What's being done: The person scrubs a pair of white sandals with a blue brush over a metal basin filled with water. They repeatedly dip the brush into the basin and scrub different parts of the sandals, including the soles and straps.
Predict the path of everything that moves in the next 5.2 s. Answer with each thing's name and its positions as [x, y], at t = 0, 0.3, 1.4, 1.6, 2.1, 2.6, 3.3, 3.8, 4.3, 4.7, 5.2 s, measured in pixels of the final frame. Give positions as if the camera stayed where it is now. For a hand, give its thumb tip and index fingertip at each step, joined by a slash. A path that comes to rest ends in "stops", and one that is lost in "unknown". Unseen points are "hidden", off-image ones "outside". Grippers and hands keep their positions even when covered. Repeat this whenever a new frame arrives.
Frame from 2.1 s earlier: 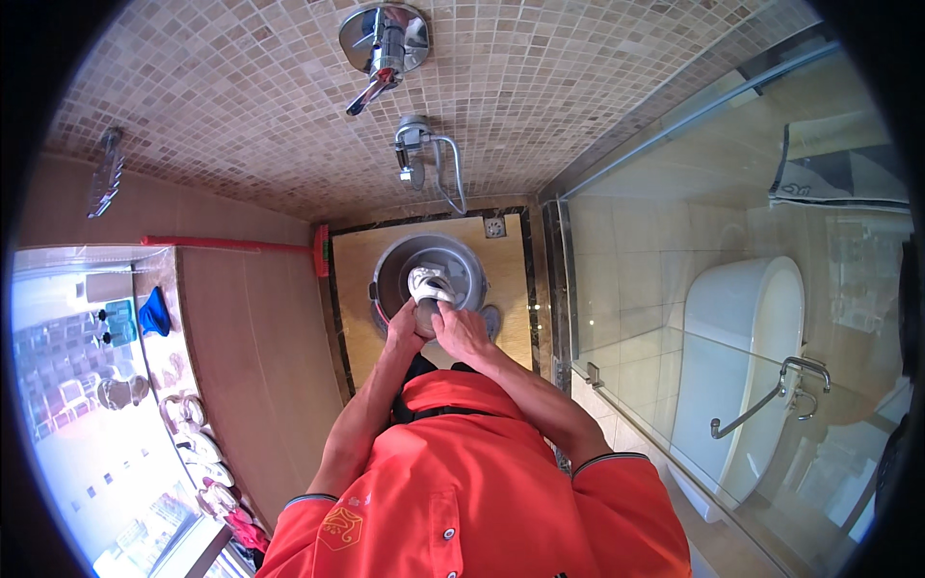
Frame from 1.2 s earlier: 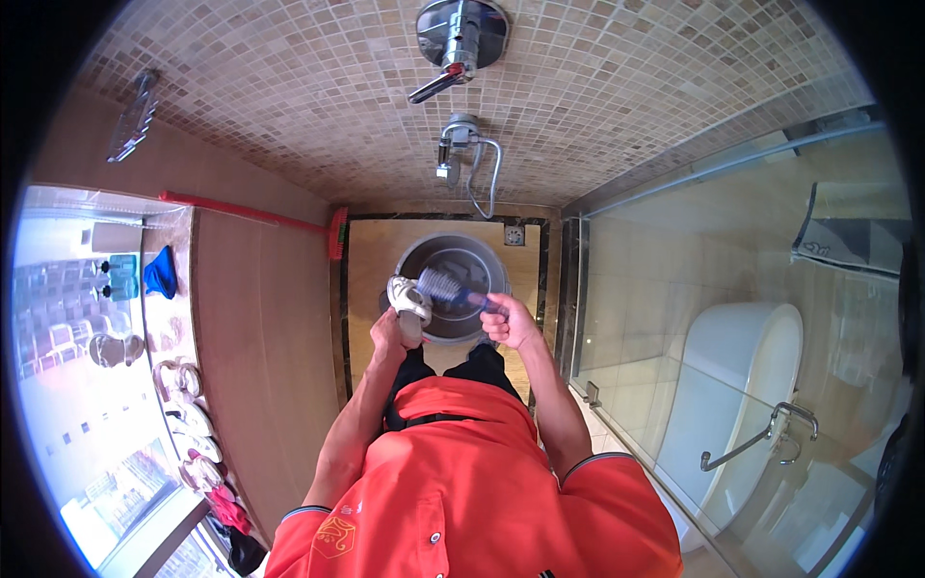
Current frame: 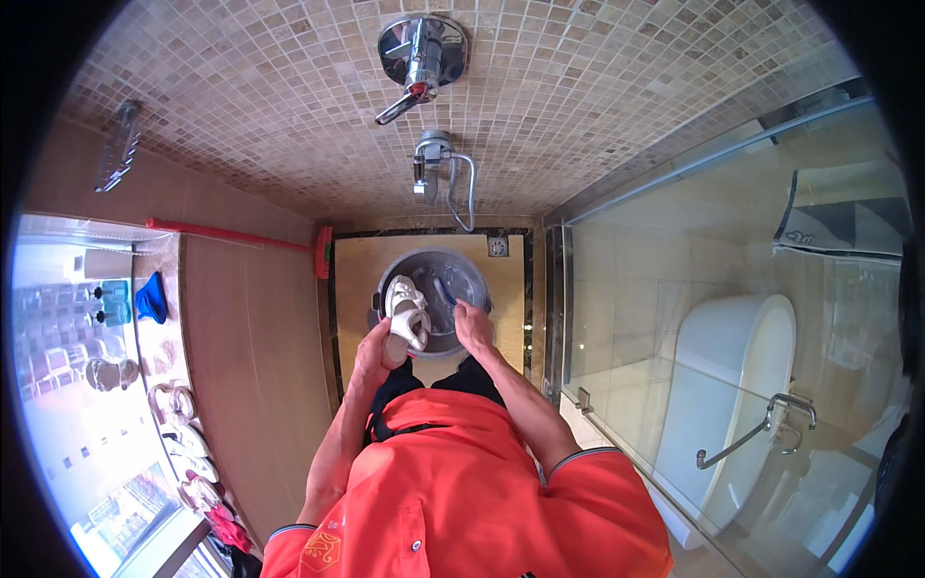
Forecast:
blue scrub brush: [447, 295] [448, 285] [427, 295] [421, 296] [431, 298] [438, 297] [412, 295] [433, 296] [417, 311] [419, 308] [429, 292]
right hand: [457, 303]/[458, 297] [462, 307]/[459, 292] [446, 321]/[443, 306] [443, 320]/[439, 304] [452, 321]/[448, 305] [456, 321]/[451, 306] [434, 320]/[429, 305] [447, 324]/[444, 309] [436, 339]/[431, 324] [437, 334]/[431, 318] [444, 314]/[439, 300]

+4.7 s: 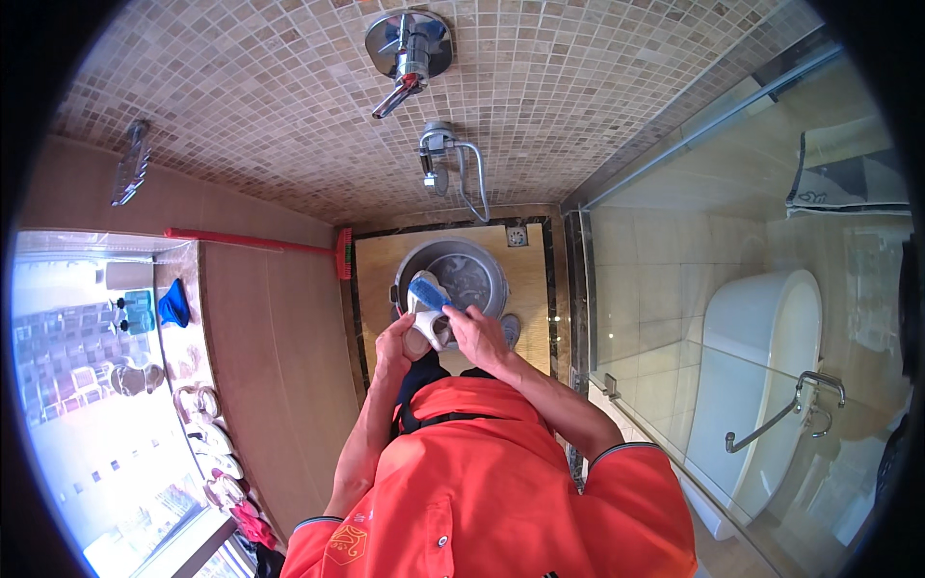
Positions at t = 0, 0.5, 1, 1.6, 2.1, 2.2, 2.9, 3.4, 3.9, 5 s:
white sandal: [423, 316] [426, 310] [426, 307] [425, 308] [412, 304] [410, 302] [415, 299] [419, 298] [420, 297] [434, 306]
blue scrub brush: [434, 298] [443, 282] [455, 269] [444, 271] [436, 283] [442, 299] [447, 278] [453, 271] [441, 266] [438, 275]
left hand: [409, 314]/[420, 312] [408, 310]/[425, 308] [404, 309]/[421, 303] [402, 314]/[426, 306] [394, 315]/[416, 302] [390, 317]/[414, 303] [399, 313]/[420, 299] [402, 313]/[425, 299] [402, 307]/[426, 296] [418, 309]/[423, 307]
right hand: [453, 322]/[447, 307] [459, 303]/[454, 288] [466, 291]/[463, 278] [462, 300]/[459, 285] [454, 314]/[450, 296] [459, 330]/[456, 310] [450, 306]/[454, 286] [456, 300]/[461, 280] [453, 306]/[451, 282] [460, 300]/[449, 284]

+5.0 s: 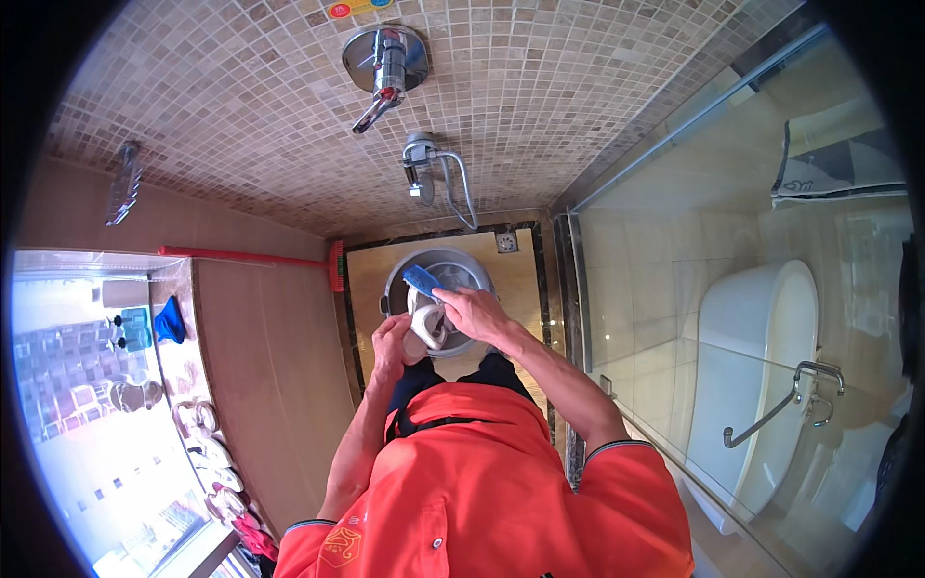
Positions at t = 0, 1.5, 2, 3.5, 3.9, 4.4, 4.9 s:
white sandal: [423, 315] [412, 309] [403, 307] [402, 313] [395, 317] [388, 315] [414, 313]
blue scrub brush: [426, 285] [410, 307] [398, 315] [399, 317] [423, 315] [451, 309] [387, 310]
left hand: [408, 319]/[413, 317] [385, 310]/[402, 311] [377, 316]/[400, 307] [381, 317]/[398, 309] [380, 318]/[396, 311] [371, 321]/[390, 310] [395, 321]/[411, 315]
right hand: [448, 308]/[438, 293] [437, 334]/[428, 317] [430, 341]/[419, 323] [432, 344]/[418, 327] [452, 344]/[440, 326] [475, 338]/[465, 322] [420, 335]/[407, 320]

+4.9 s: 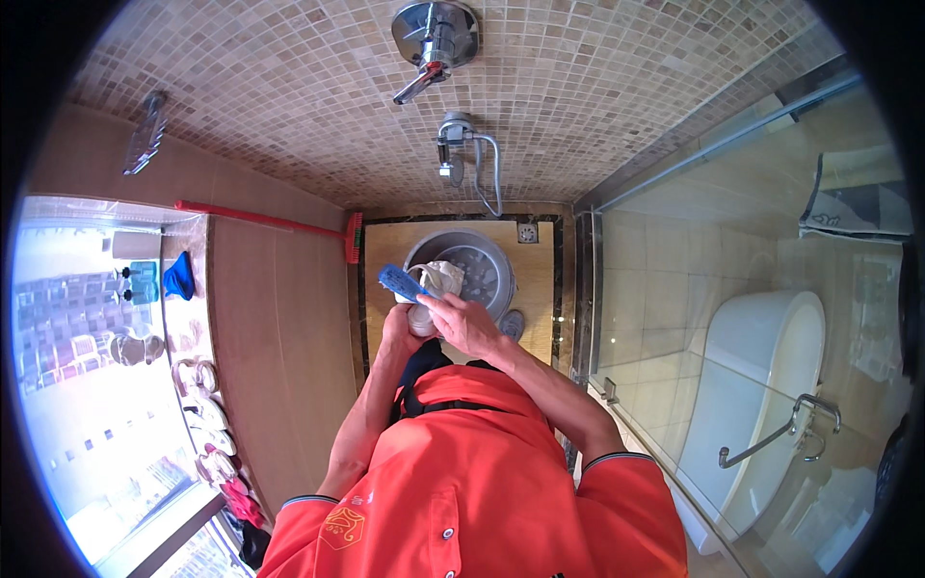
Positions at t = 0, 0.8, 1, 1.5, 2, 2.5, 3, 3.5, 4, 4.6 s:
white sandal: [431, 292] [435, 291] [406, 289] [430, 296] [425, 293] [425, 289] [434, 292] [420, 286] [404, 282] [444, 271]
blue scrub brush: [406, 286] [398, 288] [437, 304] [420, 263] [425, 267] [434, 265] [427, 258] [472, 291] [469, 303] [470, 285]
left hand: [411, 298]/[428, 294] [410, 301]/[429, 296] [385, 301]/[404, 291] [409, 300]/[431, 294] [404, 299]/[424, 291] [405, 295]/[424, 286] [415, 293]/[434, 293] [393, 286]/[416, 284] [394, 294]/[403, 285] [433, 293]/[423, 275]
right hand: [436, 316]/[425, 299] [432, 317]/[418, 300] [466, 332]/[454, 315] [446, 296]/[438, 276] [446, 304]/[439, 284] [456, 301]/[451, 280] [452, 290]/[444, 271] [495, 324]/[487, 304] [492, 326]/[484, 310] [458, 290]/[471, 278]

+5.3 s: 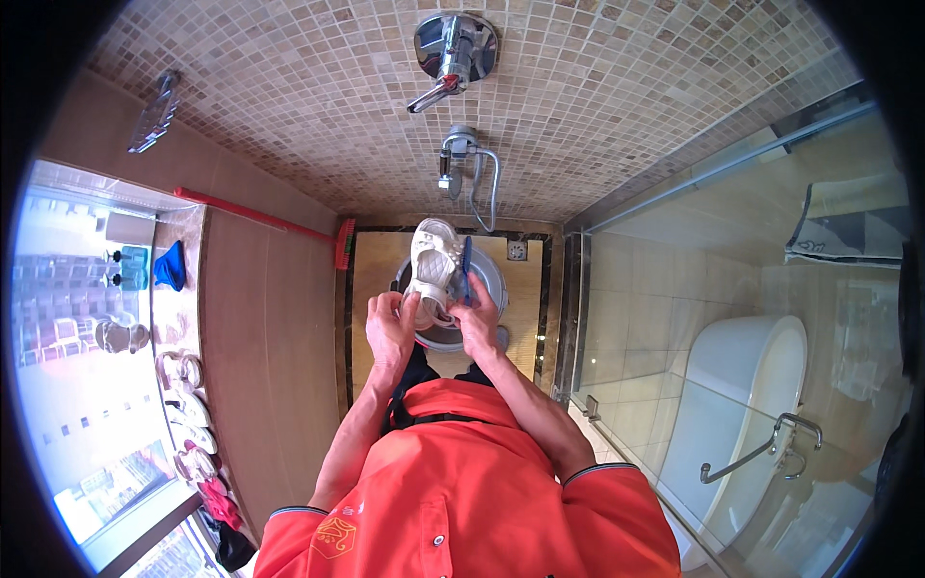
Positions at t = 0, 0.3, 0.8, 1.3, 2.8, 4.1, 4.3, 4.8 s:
white sandal: [432, 270] [429, 271] [425, 281] [404, 288] [412, 289] [404, 271] [408, 266] [408, 263]
blue scrub brush: [465, 266] [465, 265] [460, 270] [453, 274] [403, 287] [420, 283] [416, 283] [428, 298]
left hand: [413, 293]/[402, 302] [417, 292]/[414, 313] [410, 302]/[422, 309] [392, 301]/[386, 304] [399, 312]/[378, 271] [368, 295]/[360, 278] [368, 289]/[361, 273] [362, 276]/[363, 265]
right hand: [448, 306]/[469, 273] [446, 307]/[463, 274] [447, 310]/[464, 279] [449, 313]/[459, 283] [420, 313]/[414, 294] [430, 319]/[429, 298] [428, 325]/[427, 298] [443, 336]/[439, 309]

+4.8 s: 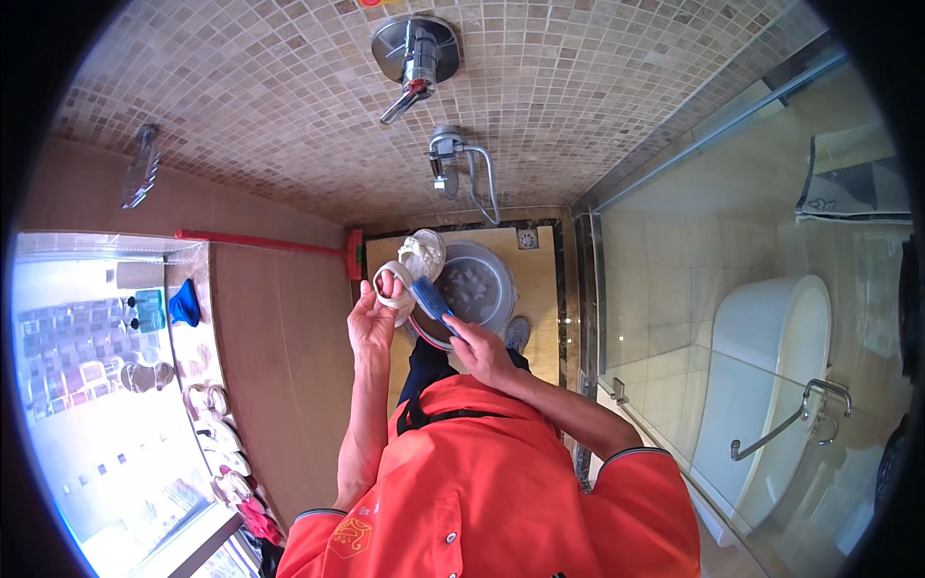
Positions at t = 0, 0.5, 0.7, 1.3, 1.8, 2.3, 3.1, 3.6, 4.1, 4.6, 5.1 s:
white sandal: [412, 270] [411, 282] [410, 279] [403, 280] [416, 276] [435, 255] [440, 260] [431, 288] [421, 294] [428, 307] [437, 321]
blue scrub brush: [434, 303] [440, 306] [405, 304] [417, 309] [448, 291] [460, 289] [463, 289] [453, 290] [445, 289] [455, 281] [486, 285]
left hand: [369, 290]/[369, 278] [365, 292]/[371, 282] [360, 291]/[367, 279] [361, 293]/[367, 277] [418, 299]/[413, 282] [432, 301]/[396, 266] [418, 296]/[398, 272] [427, 307]/[423, 301] [423, 315]/[428, 312] [420, 313]/[430, 321] [428, 321]/[434, 333]
right hand: [453, 339]/[446, 313] [461, 340]/[451, 320] [439, 336]/[422, 318] [445, 342]/[431, 321] [464, 320]/[457, 298] [473, 305]/[462, 284] [477, 313]/[467, 288] [470, 313]/[465, 295] [460, 326]/[458, 302] [469, 310]/[466, 292] [481, 298]/[486, 293]

